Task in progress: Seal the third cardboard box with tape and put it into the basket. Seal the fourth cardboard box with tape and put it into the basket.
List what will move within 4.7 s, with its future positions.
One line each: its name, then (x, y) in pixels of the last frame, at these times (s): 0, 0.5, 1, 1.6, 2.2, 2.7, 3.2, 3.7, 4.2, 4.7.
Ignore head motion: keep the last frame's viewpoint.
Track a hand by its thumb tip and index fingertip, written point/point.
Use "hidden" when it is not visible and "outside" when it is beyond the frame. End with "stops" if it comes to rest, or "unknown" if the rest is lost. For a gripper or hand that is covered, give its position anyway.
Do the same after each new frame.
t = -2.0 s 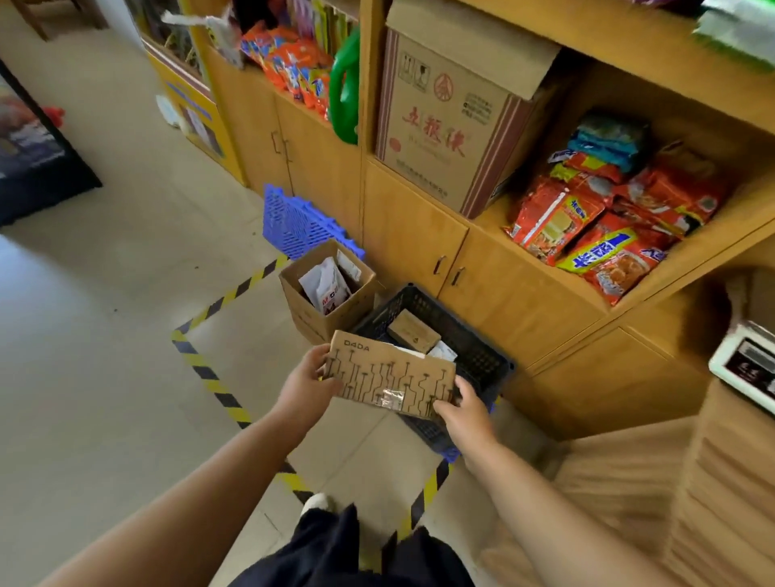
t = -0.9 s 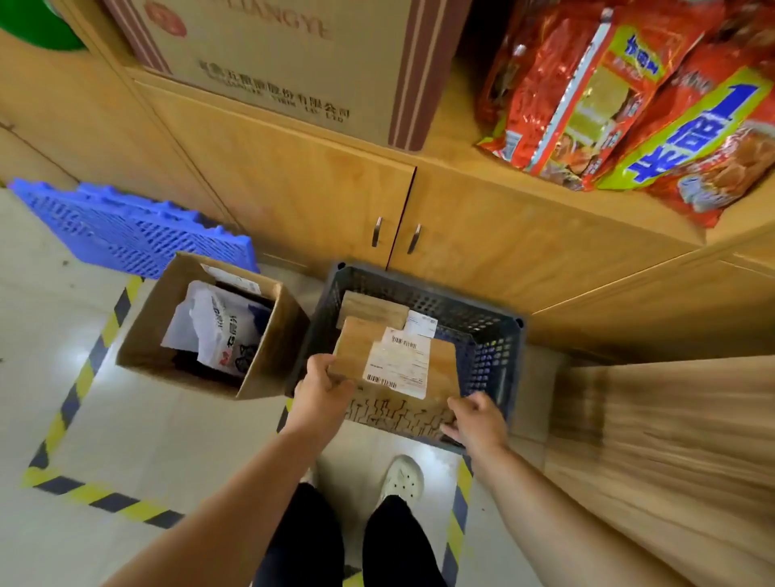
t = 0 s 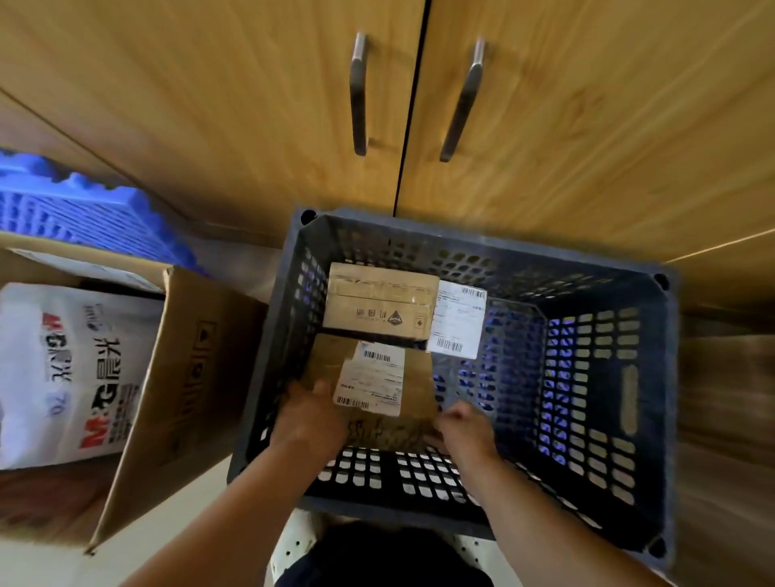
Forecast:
cardboard box with black line pattern: (369, 390) (373, 396) (374, 392) (384, 382) (374, 381) (386, 377) stops
left hand: (344, 405)/(327, 380) (357, 415)/(336, 399) (385, 440)/(360, 420) (350, 425)/(342, 418) (339, 423)/(348, 404) (483, 548)/(466, 486) unknown
right hand: (433, 426)/(438, 426) (438, 429)/(453, 436) (441, 415)/(451, 419) (444, 434)/(452, 428) (427, 430)/(416, 420) (631, 562)/(571, 516) unknown

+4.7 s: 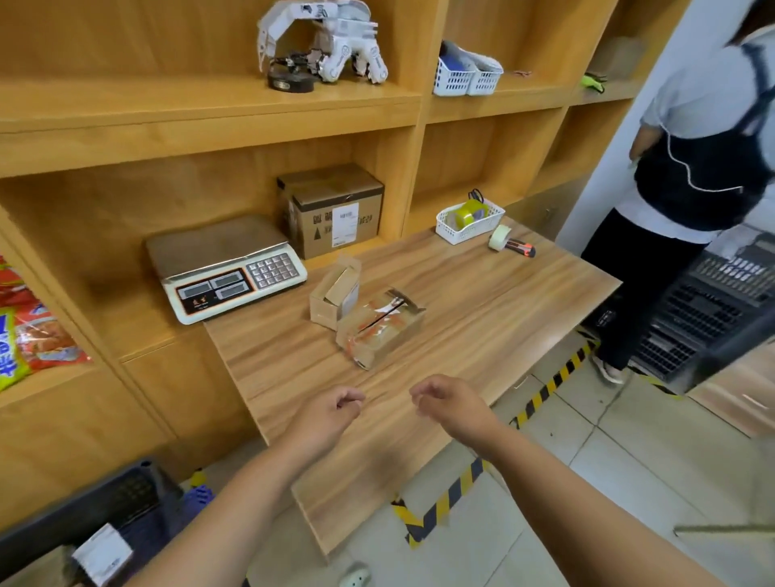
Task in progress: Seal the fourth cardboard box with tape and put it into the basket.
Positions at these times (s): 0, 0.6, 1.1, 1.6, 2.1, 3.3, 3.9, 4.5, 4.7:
cardboard box with orange-printed tape: (380, 328) (381, 321) (383, 331) (424, 322) (429, 309) (433, 307) stops
left hand: (362, 402)/(368, 399) (396, 321)/(389, 307) (413, 341)/(393, 317) (451, 329)/(430, 307) (449, 308)/(435, 289) (465, 295)/(446, 279) (466, 299)/(456, 283) (491, 294)/(486, 295) (475, 279)/(476, 291)
right hand: (419, 399)/(408, 398) (457, 320)/(455, 318) (500, 298)/(499, 300) (489, 293)/(484, 293) (471, 268)/(464, 268) (471, 269)/(467, 265) (482, 263)/(487, 264) (478, 265)/(479, 267) (476, 270)/(476, 270)

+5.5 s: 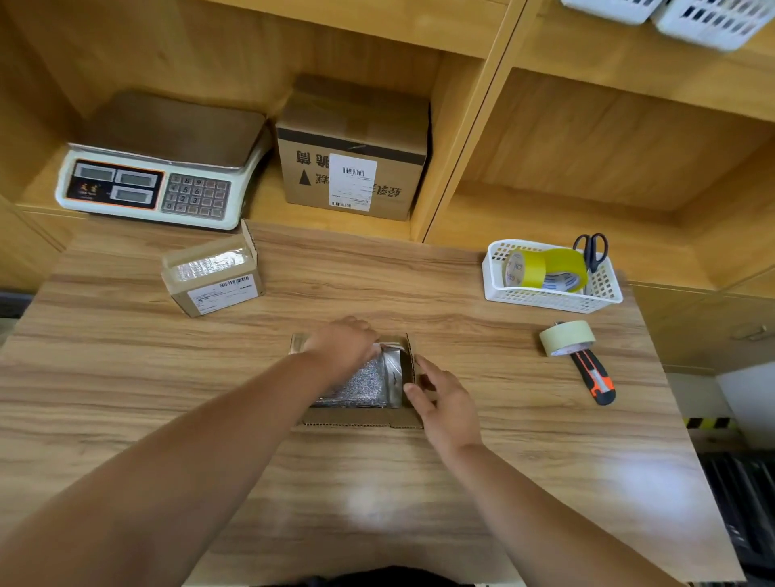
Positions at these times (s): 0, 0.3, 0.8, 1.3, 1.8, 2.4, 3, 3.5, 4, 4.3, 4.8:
left hand: (379, 341)/(375, 333) (375, 328)/(364, 339) (375, 316)/(360, 335) (374, 356)/(382, 335) (347, 393)/(326, 329) (327, 385)/(309, 324) (343, 412)/(339, 327) (364, 406)/(353, 335) (414, 417)/(398, 352) (444, 414)/(446, 377) (472, 414)/(478, 384)
right hand: (406, 381)/(417, 349) (401, 392)/(413, 365) (389, 412)/(402, 377) (422, 381)/(405, 370) (409, 392)/(408, 350) (395, 384)/(401, 342) (385, 412)/(393, 340) (395, 412)/(401, 342) (496, 408)/(491, 362) (511, 416)/(509, 377) (572, 412)/(568, 385)

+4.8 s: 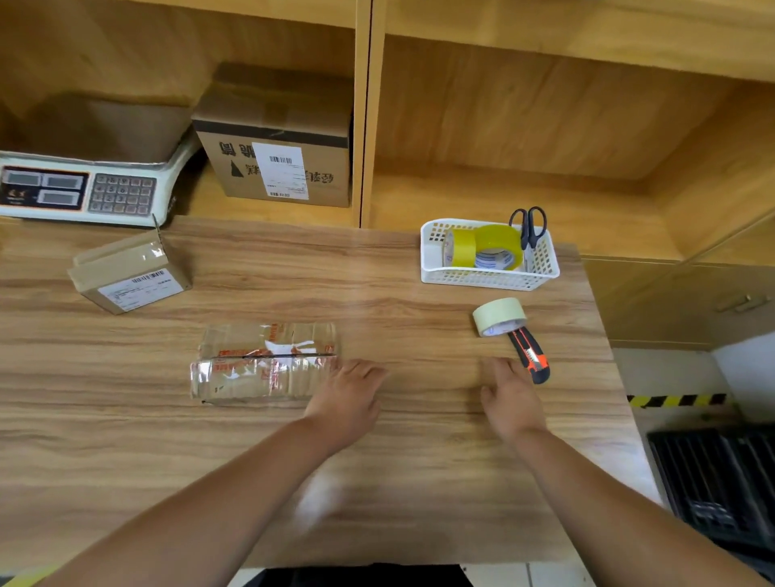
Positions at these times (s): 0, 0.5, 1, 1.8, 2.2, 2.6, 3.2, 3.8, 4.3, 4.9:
roll of pale clear tape: (499, 317) (499, 317) (479, 324) (432, 368) (416, 395) (404, 389) (403, 384) (421, 404) (414, 403) (414, 401)
black and orange utility knife: (528, 352) (525, 339) (508, 335) (449, 350) (428, 360) (419, 361) (431, 365) (440, 363) (446, 374) (449, 372)
left hand: (375, 396)/(387, 366) (447, 376)/(448, 349) (489, 359)/(484, 341) (435, 353)/(432, 334) (420, 372)/(418, 369) (404, 367)/(408, 375) (392, 344)/(392, 355) (405, 349)/(406, 357) (405, 380)/(398, 347) (406, 371)/(403, 337)
right hand: (489, 390)/(489, 363) (526, 350)/(537, 333) (509, 354)/(513, 347) (462, 378)/(458, 354) (463, 394)/(448, 366) (422, 392)/(433, 382) (409, 387)/(411, 375) (416, 385)/(428, 379) (421, 389)/(428, 387) (446, 374)/(461, 373)

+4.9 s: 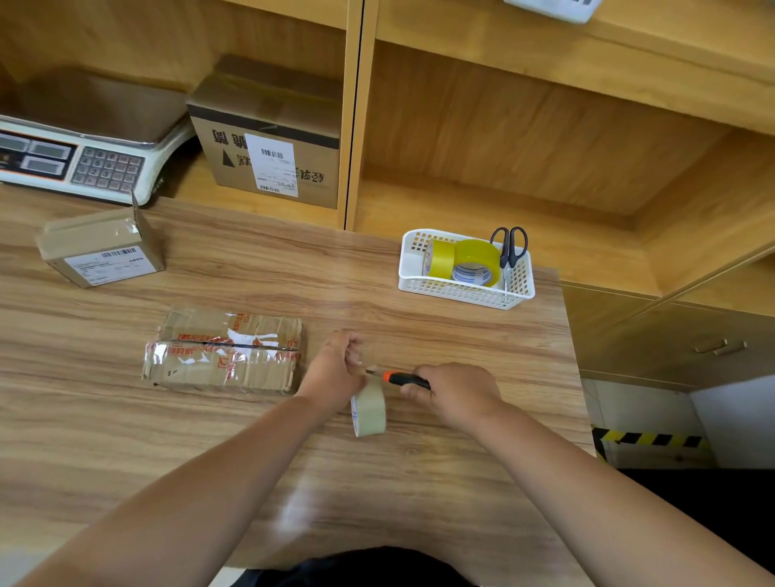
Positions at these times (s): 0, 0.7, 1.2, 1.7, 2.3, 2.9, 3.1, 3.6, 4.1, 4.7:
roll of pale clear tape: (368, 407) (368, 406) (370, 408) (370, 410) (369, 416) (373, 426) (374, 427) (376, 411) (384, 392) (377, 386)
black and orange utility knife: (406, 380) (399, 376) (411, 369) (398, 373) (376, 376) (373, 386) (373, 385) (390, 377) (400, 375) (407, 377)
left hand: (363, 375)/(364, 340) (355, 374)/(369, 346) (364, 378)/(369, 346) (365, 389)/(370, 353) (368, 396)/(364, 355) (342, 356)/(346, 337) (331, 328)/(333, 307) (306, 308)/(319, 305) (289, 322)/(314, 321) (273, 329)/(296, 325)
right hand: (400, 381)/(418, 383) (391, 379)/(414, 375) (409, 367)/(429, 370) (403, 390)/(407, 369) (367, 385)/(359, 362) (372, 388)/(361, 366) (375, 388)/(365, 367) (394, 369)/(393, 382) (403, 351)/(400, 366) (319, 335)/(319, 343)

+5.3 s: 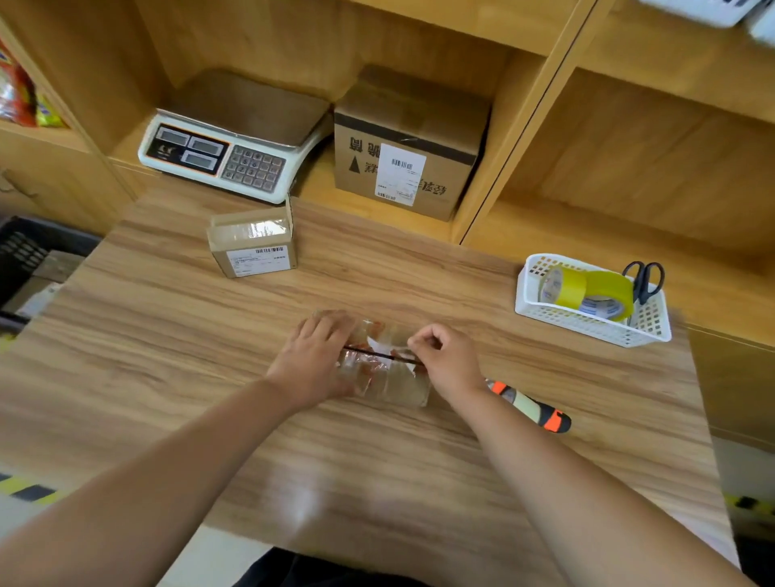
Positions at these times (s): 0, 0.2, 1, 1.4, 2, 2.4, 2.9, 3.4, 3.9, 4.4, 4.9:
cardboard box with orange-printed tape: (369, 361) (367, 356) (362, 355) (362, 355) (360, 356) (365, 358) (364, 357) (365, 355) (366, 333) (358, 328) (388, 319)
left hand: (363, 376)/(353, 305) (363, 367)/(353, 300) (339, 336)/(348, 317) (339, 334)/(348, 317) (334, 335)/(347, 318) (331, 334)/(346, 320) (327, 345)/(350, 312) (373, 390)/(381, 331) (374, 334)/(384, 311) (364, 358)/(371, 294) (383, 321)/(373, 302)
right hand: (411, 340)/(412, 347) (403, 341)/(401, 346) (380, 350)/(382, 357) (378, 345)/(382, 355) (366, 346)/(389, 346) (347, 389)/(362, 355) (347, 390)/(365, 341) (399, 400)/(439, 351) (418, 358)/(426, 335) (419, 350)/(420, 334) (411, 327)/(425, 310)

